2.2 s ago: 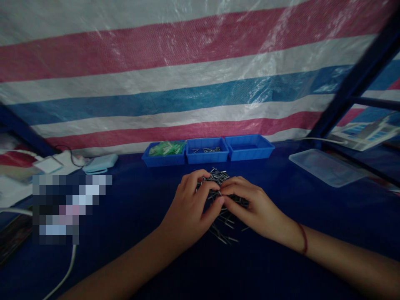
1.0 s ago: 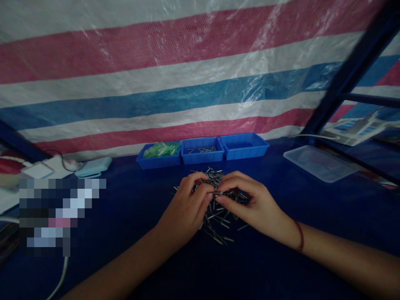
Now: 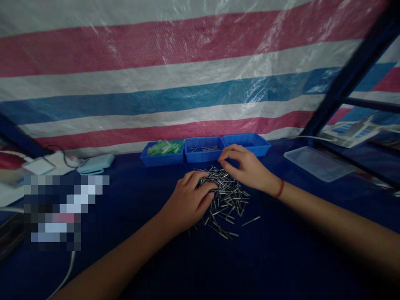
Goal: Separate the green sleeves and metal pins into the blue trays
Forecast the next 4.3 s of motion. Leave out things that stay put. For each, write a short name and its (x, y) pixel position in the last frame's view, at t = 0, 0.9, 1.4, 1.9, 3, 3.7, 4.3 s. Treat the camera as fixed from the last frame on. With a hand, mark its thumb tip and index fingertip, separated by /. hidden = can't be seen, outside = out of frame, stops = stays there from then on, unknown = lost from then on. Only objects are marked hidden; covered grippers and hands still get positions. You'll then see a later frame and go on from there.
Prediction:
left hand: (211, 195)/(217, 188) (217, 200)/(221, 196) (217, 199)/(221, 195) (216, 201)/(221, 201) (215, 201)/(219, 199) (219, 192)/(221, 190) (216, 190)/(221, 186)
right hand: (222, 163)/(218, 164) (233, 193)/(225, 197) (232, 192)/(226, 197) (230, 192)/(221, 194) (224, 193)/(222, 197) (224, 191)/(222, 196) (228, 193)/(223, 187)

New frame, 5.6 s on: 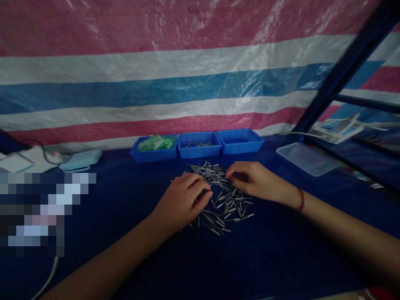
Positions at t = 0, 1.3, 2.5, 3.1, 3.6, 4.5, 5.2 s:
left hand: (211, 194)/(211, 192) (216, 193)/(218, 185) (215, 191)/(218, 189) (210, 188)/(217, 187) (206, 186)/(210, 175) (209, 184)/(211, 185) (207, 180)/(206, 181)
right hand: (233, 178)/(226, 179) (223, 185)/(222, 190) (225, 194)/(222, 191) (224, 193)/(221, 195) (208, 138)/(209, 139) (231, 171)/(229, 174) (229, 174)/(228, 177)

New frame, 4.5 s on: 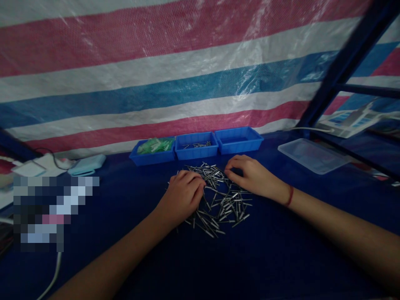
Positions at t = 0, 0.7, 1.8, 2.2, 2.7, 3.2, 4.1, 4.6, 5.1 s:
thin metal pin: hidden hidden (211, 187) (212, 188) (204, 145) hidden hidden hidden hidden
left hand: (204, 186)/(207, 186) (202, 182)/(202, 183) (211, 190)/(212, 190) (211, 190)/(212, 187) (203, 184)/(203, 170) (203, 188)/(210, 185) (219, 188)/(219, 188) (219, 177)/(221, 176) (215, 181)/(215, 185)
right hand: (226, 171)/(225, 175) (225, 174)/(224, 178) (219, 189)/(215, 190) (216, 189)/(211, 191) (213, 146)/(208, 147) (223, 159)/(218, 153) (228, 168)/(221, 159) (218, 188)/(214, 185) (222, 182)/(219, 184)

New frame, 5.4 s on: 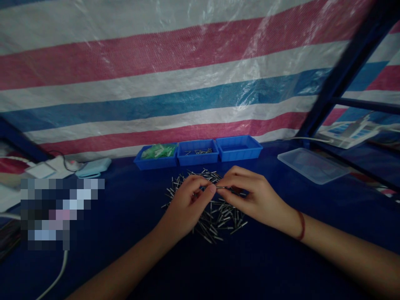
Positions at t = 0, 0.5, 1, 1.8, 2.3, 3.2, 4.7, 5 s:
left hand: (215, 186)/(216, 191) (217, 192)/(217, 189) (214, 195)/(216, 189) (196, 179)/(202, 177) (203, 192)/(209, 189) (202, 190)/(202, 192) (211, 191)/(214, 190) (209, 190)/(211, 187)
right hand: (221, 192)/(216, 191) (222, 188)/(216, 185) (222, 192)/(217, 190) (203, 143)/(201, 146) (229, 169)/(225, 171) (222, 180)/(218, 184) (218, 188)/(214, 189) (217, 189)/(214, 188)

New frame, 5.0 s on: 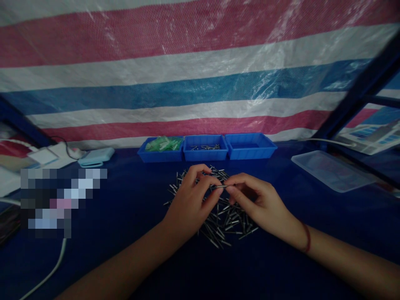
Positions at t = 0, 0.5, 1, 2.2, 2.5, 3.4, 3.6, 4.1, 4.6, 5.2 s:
thin metal pin: (223, 187) (225, 190) (217, 136) hidden hidden hidden hidden hidden hidden hidden
left hand: (219, 190)/(221, 187) (221, 192)/(221, 189) (206, 180)/(207, 171) (212, 181)/(213, 179) (211, 180)/(213, 178) (211, 178)/(208, 179) (207, 176)/(205, 177) (225, 191)/(221, 185) (221, 183)/(225, 181) (216, 182)/(218, 179)
right hand: (228, 190)/(224, 188) (229, 192)/(222, 196) (222, 139)/(217, 139) (235, 171)/(231, 166) (235, 171)/(230, 167) (235, 174)/(229, 172) (232, 175)/(228, 177) (225, 191)/(218, 193) (228, 188)/(221, 190) (229, 185)/(229, 183)

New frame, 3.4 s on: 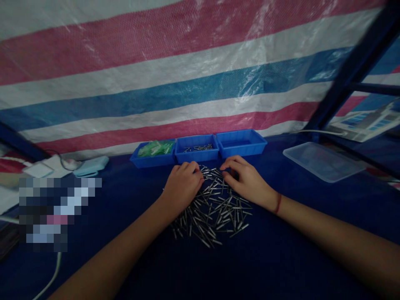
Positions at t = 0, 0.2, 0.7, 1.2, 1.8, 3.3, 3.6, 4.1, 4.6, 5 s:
left hand: (203, 179)/(201, 180) (198, 178)/(197, 178) (213, 192)/(210, 186) (208, 185)/(212, 182) (205, 184)/(207, 180) (170, 177)/(177, 173) (178, 186)/(184, 184) (180, 190)/(187, 191) (183, 188)/(184, 185) (182, 186)/(182, 186)
right hand: (225, 173)/(220, 172) (222, 175)/(218, 177) (213, 192)/(207, 194) (216, 189)/(209, 192) (217, 186)/(216, 184) (212, 146)/(212, 149) (222, 166)/(221, 168) (219, 173)/(218, 178) stops

